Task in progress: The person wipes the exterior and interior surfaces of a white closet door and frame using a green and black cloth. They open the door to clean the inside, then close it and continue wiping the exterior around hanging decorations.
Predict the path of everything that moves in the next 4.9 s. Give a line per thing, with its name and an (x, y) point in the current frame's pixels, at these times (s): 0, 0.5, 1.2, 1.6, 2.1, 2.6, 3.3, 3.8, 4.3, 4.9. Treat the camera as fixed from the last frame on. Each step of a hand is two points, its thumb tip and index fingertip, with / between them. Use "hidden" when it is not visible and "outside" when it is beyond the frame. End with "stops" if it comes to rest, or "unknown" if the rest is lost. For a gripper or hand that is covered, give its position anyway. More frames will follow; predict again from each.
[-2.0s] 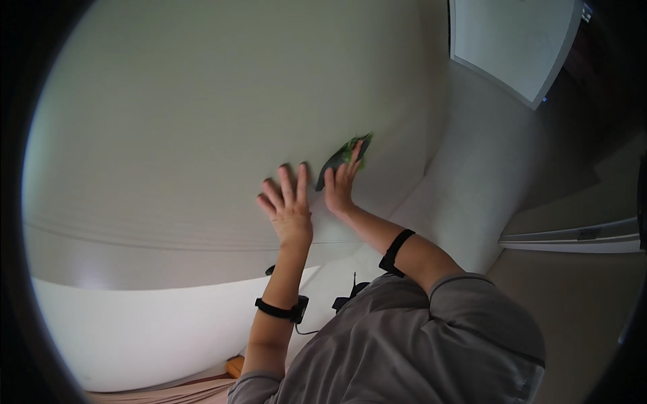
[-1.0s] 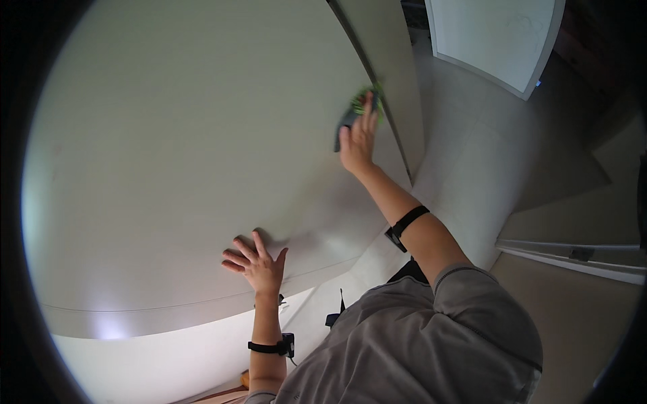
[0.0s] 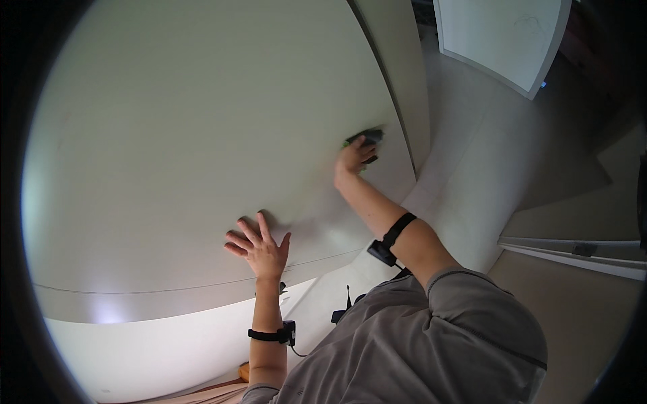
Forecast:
green and black cloth: (365, 142) (344, 156) (321, 188) (262, 227) (291, 206) (299, 252) (332, 263) (333, 252) (350, 241) (372, 216)
white door with black handle: (217, 146) (217, 146) (232, 170) (234, 171) (251, 192) (269, 191) (268, 204) stops
left hand: (285, 234)/(256, 212) (269, 251)/(241, 241) (266, 265)/(242, 249) (252, 277)/(231, 265) (257, 272)/(237, 262) (285, 281)/(272, 265) (305, 276)/(291, 261) (300, 271)/(286, 255) stops
right hand: (359, 134)/(374, 141) (320, 168)/(339, 146) (299, 196)/(324, 172) (254, 250)/(257, 230) (284, 224)/(285, 204) (298, 267)/(292, 253) (332, 276)/(334, 264) (329, 253)/(344, 247) (347, 244)/(351, 243) (369, 219)/(369, 222)

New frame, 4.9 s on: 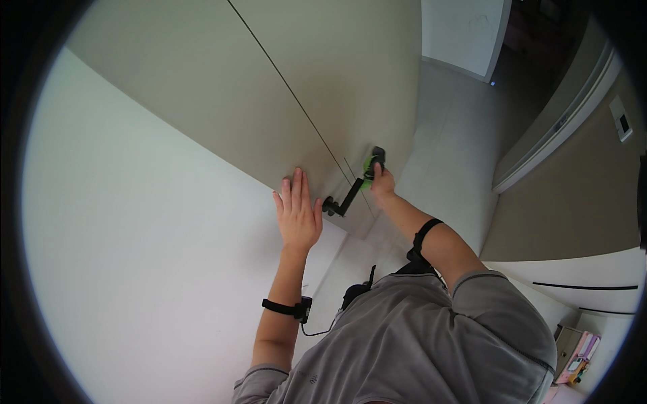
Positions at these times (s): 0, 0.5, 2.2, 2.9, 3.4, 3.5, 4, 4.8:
green and black cloth: (375, 164) (354, 201) (275, 290) (301, 312) (275, 312) (276, 306) (271, 292) (267, 293)
white door with black handle: (298, 86) (298, 86) (298, 86) (298, 86) (259, 129) (261, 129) (273, 113) (221, 92)
left hand: (318, 201)/(302, 174) (317, 203)/(306, 176) (246, 308)/(252, 290) (282, 326)/(275, 315) (274, 317)/(265, 309) (269, 313)/(260, 305) (250, 285)/(252, 275) (257, 275)/(267, 268)
right hand: (374, 165)/(371, 173) (353, 205)/(349, 205) (298, 273)/(273, 262) (287, 295)/(287, 298) (301, 266)/(297, 254) (300, 267)/(298, 253) (308, 257)/(308, 248) (304, 307)/(303, 288)

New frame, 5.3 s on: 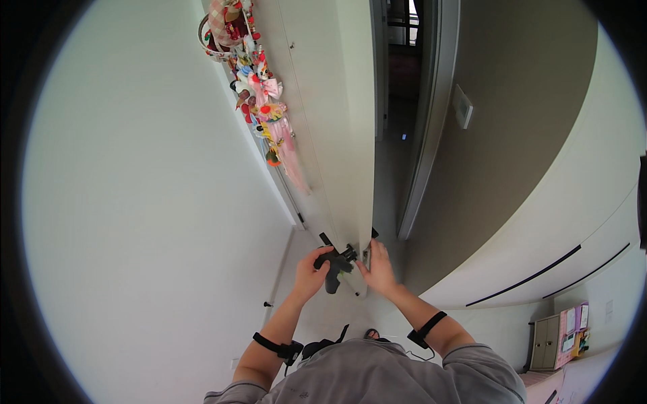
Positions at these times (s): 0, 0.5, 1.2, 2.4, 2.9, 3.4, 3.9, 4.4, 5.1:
green and black cloth: (335, 268) (338, 265) (326, 240) (310, 221) (312, 169) (442, 66) outside outside hidden
white door with black handle: (318, 131) (319, 121) (322, 99) (321, 80) (309, 25) stops
left hand: (327, 262)/(331, 249) (335, 266)/(338, 246) (323, 238)/(325, 232) (306, 210)/(305, 205) (311, 152)/(312, 143) (320, 112)/(327, 84) (381, 63)/(365, 11) (398, 76)/(372, 12) (324, 48)/outside
right hand: (358, 263)/(370, 239) (372, 234)/(394, 213) (397, 213)/(425, 199) (377, 216)/(376, 210) (322, 169)/(329, 159) (417, 99)/(426, 59) (411, 13)/outside outside unknown

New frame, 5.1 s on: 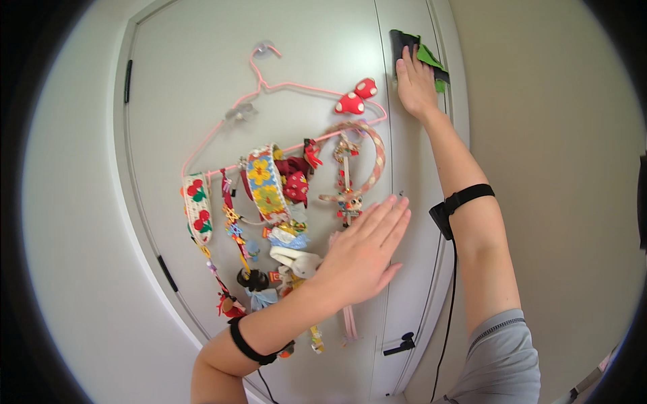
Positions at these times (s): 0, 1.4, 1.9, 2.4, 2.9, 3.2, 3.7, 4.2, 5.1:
green and black cloth: (418, 60) (397, 7) (391, 68) (410, 121) (416, 163) (427, 144) (417, 220) (400, 302) (383, 284)
left hand: (395, 262)/(404, 209) (332, 55)/(325, 40) (332, 55)/(322, 41) (339, 64)/(326, 42) (389, 114)/(374, 78) (376, 153)/(369, 111) (380, 257)/(386, 225) (371, 257)/(384, 224) (356, 255)/(361, 216)
right hand: (398, 62)/(405, 47) (382, 18)/outside (392, 85)/(379, 62) (400, 143)/(397, 115) (403, 184)/(404, 156) (410, 170)/(416, 143) (402, 239)/(406, 216) (392, 313)/(389, 298) (377, 295)/(365, 281)

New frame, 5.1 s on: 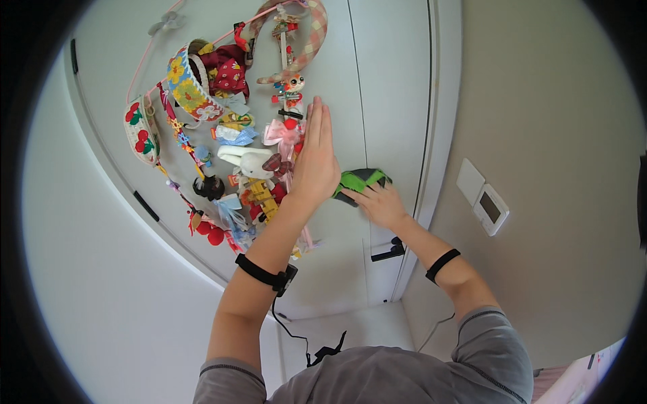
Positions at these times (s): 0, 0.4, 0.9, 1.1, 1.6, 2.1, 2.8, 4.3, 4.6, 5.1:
green and black cloth: (362, 185) (372, 32) (381, 213) (399, 152) (369, 233) (291, 254) (187, 205) (124, 95) (118, 37) (121, 59)
left hand: (322, 153)/(323, 106) (320, 154)/(317, 104) (326, 152)/(331, 110) (327, 153)/(331, 109) (326, 263)/(346, 225) (244, 300)/(247, 269) (188, 248)/(175, 227) (135, 103)/(122, 90) (127, 43)/(115, 36) (130, 68)/(120, 54)
right hand: (356, 197)/(340, 182) (347, 60)/(344, 30) (373, 226)/(368, 212) (383, 178)/(383, 158) (346, 249)/(356, 233) (288, 276)/(280, 261) (191, 228)/(178, 209) (136, 103)/(132, 72) (145, 86)/(146, 58) (143, 89)/(146, 63)

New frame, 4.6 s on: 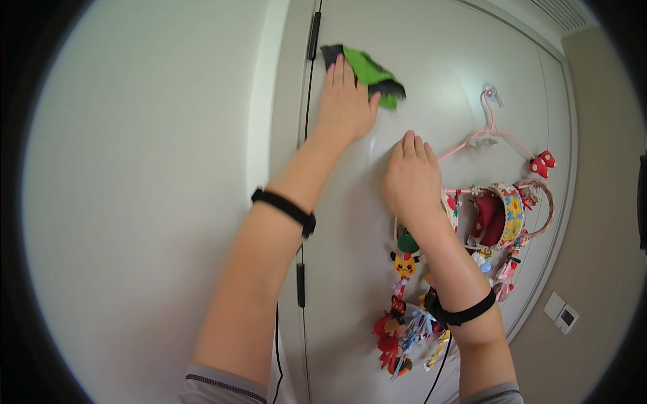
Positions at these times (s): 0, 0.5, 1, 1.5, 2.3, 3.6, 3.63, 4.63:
green and black cloth: (364, 77) (365, 106) (410, 39) (414, 56) (466, 44) (375, 160) (372, 169) (349, 234)
left hand: (375, 96)/(355, 70) (374, 128)/(364, 98) (417, 59)/(409, 38) (421, 77)/(415, 49) (469, 56)/(465, 42) (376, 183)/(377, 162) (375, 195)/(376, 173) (353, 275)/(352, 247)
right hand: (396, 165)/(407, 138) (397, 168)/(406, 143) (424, 146)/(424, 142) (431, 150)/(433, 136) (423, 142)/(429, 117) (442, 111)/(442, 100) (433, 112)/(433, 99) (341, 264)/(354, 233)

